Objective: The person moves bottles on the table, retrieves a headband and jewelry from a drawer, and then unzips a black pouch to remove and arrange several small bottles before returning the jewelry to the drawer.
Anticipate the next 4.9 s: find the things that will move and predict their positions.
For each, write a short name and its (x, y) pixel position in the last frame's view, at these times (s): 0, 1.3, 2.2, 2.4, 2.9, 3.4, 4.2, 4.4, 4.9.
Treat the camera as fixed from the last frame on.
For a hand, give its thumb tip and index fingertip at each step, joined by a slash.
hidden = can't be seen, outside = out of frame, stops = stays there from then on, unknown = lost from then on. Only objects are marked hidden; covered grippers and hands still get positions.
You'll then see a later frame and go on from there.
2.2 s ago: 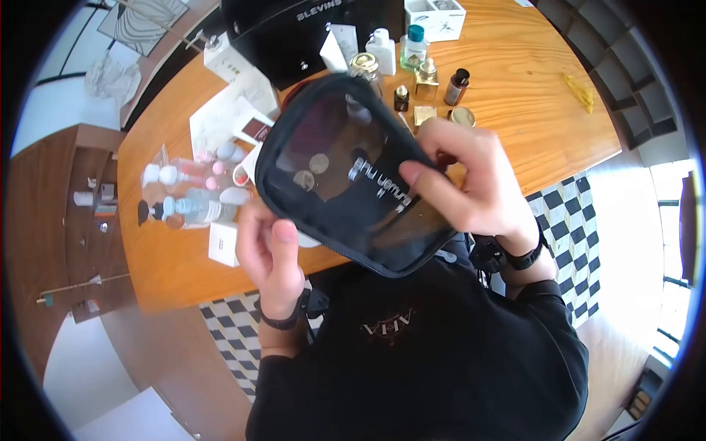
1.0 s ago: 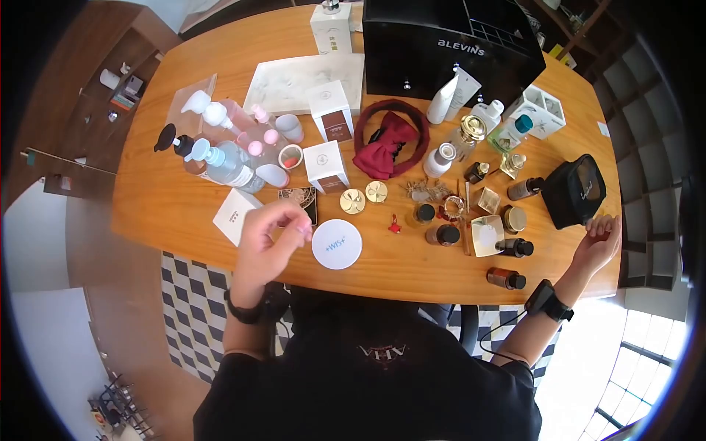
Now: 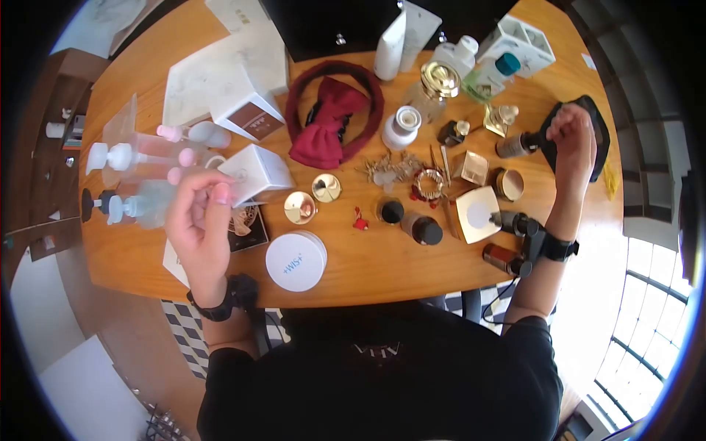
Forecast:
large pink pump bottle: (152, 153) (152, 153) (152, 153) (152, 153) (147, 155) (95, 107) (239, 16) (240, 22) (237, 23)
left hand: (221, 183)/(226, 179) (236, 179)/(235, 182) (227, 208)/(220, 199) (162, 239)/(159, 250) (102, 152)/(97, 139) unknown
right hand: (581, 117)/(564, 110) (551, 109)/(535, 105) (549, 108)/(534, 107) (557, 104)/(545, 115) stops

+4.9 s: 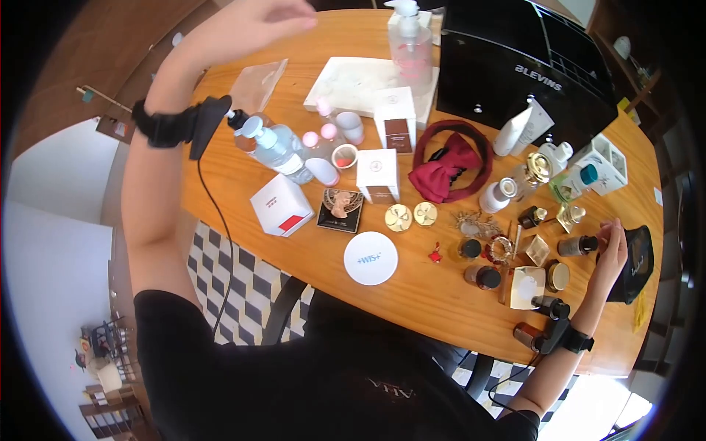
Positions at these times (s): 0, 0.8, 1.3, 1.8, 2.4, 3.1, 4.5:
blue pump bottle: (281, 152) (273, 143) (316, 37) (366, 55) (374, 60) stops
amber PEONY pump bottle: (247, 137) (247, 137) (247, 137) (247, 137) (247, 137) (258, 134) (336, 56)
left hand: (306, 28)/(306, 19) (247, 115)/(250, 107) outside (354, 17)/(354, 13) (330, 22)/(320, 14) (229, 95)/(232, 84) (316, 14)/(323, 5)

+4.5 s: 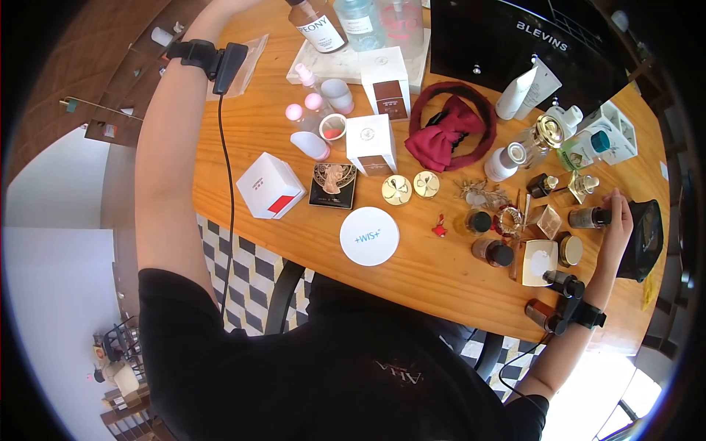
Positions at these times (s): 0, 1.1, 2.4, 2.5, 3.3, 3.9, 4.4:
small pink spray bottle: (309, 82) (307, 81) (287, 54) stops
small bottle with round pink cap: (301, 119) (301, 119) (301, 119) (301, 119) (304, 55) stops
left hand: outside (302, 96)/(310, 73) (281, 101)/(280, 87) (289, 114)/(288, 104) (297, 56)/(294, 46) (305, 46)/(298, 39) (307, 97)/(306, 90)

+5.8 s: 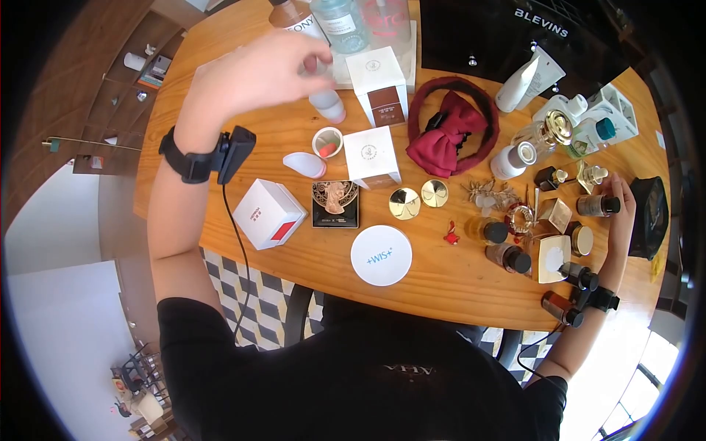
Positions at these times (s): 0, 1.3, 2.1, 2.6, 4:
frosted squeeze tube with pink cap: (304, 164) (304, 164) (304, 48) (359, 45) (355, 59)
tall white and brown carton: (378, 86) (378, 86) (378, 86) (378, 86) (288, 103)
left hand: (321, 78)/(322, 63) (304, 87)/(305, 60) (283, 46)/(283, 36) (347, 41)/(350, 34) (270, 110)/(273, 71)

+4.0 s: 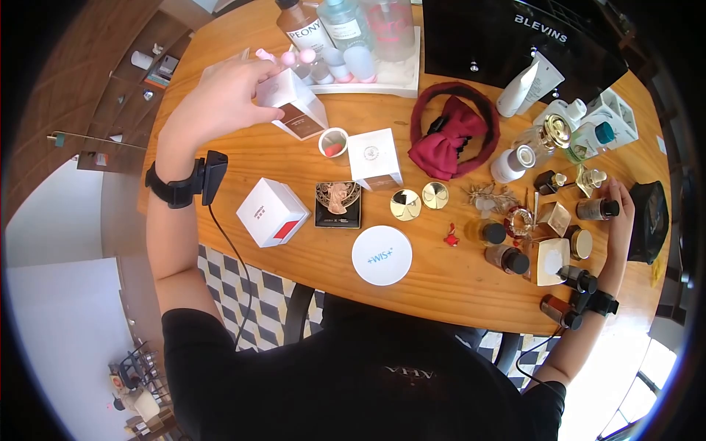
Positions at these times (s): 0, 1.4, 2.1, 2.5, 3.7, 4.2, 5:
tall white and brown carton: (293, 105) (313, 116) (313, 116) (290, 110) hidden outside outside
paper cup holding makeup sponges: (333, 142) (404, 61) (392, 64) stops
left hand: (276, 111)/(280, 73) (396, 65)/(400, 46) (393, 60)/(390, 30) (275, 116)/(278, 68) unknown

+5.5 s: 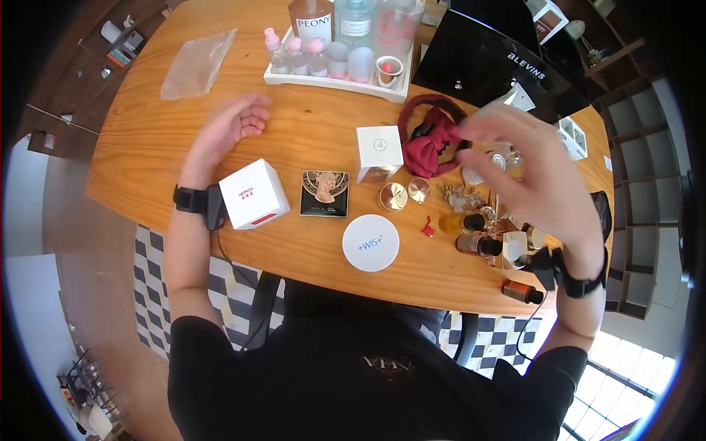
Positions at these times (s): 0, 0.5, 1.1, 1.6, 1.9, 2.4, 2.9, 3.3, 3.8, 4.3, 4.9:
short white and brown carton: (378, 153) (373, 149) (592, 57) (580, 53) (587, 53) (560, 44) stops
white cosmetic tube: (499, 103) (499, 103) (499, 103) (499, 103) (499, 103) (499, 103) (499, 103) (499, 103) (499, 103) (497, 112) (592, 35)
right hand: (474, 159)/(467, 136) (379, 165)/(388, 137) (603, 52)/(616, 43) (586, 47)/(597, 37) (587, 50)/(597, 40) (558, 37)/(562, 21) (582, 38)/(586, 24) (591, 115)/(594, 92) (539, 115)/(534, 100) (516, 95)/(517, 93) (617, 40)/(622, 46)

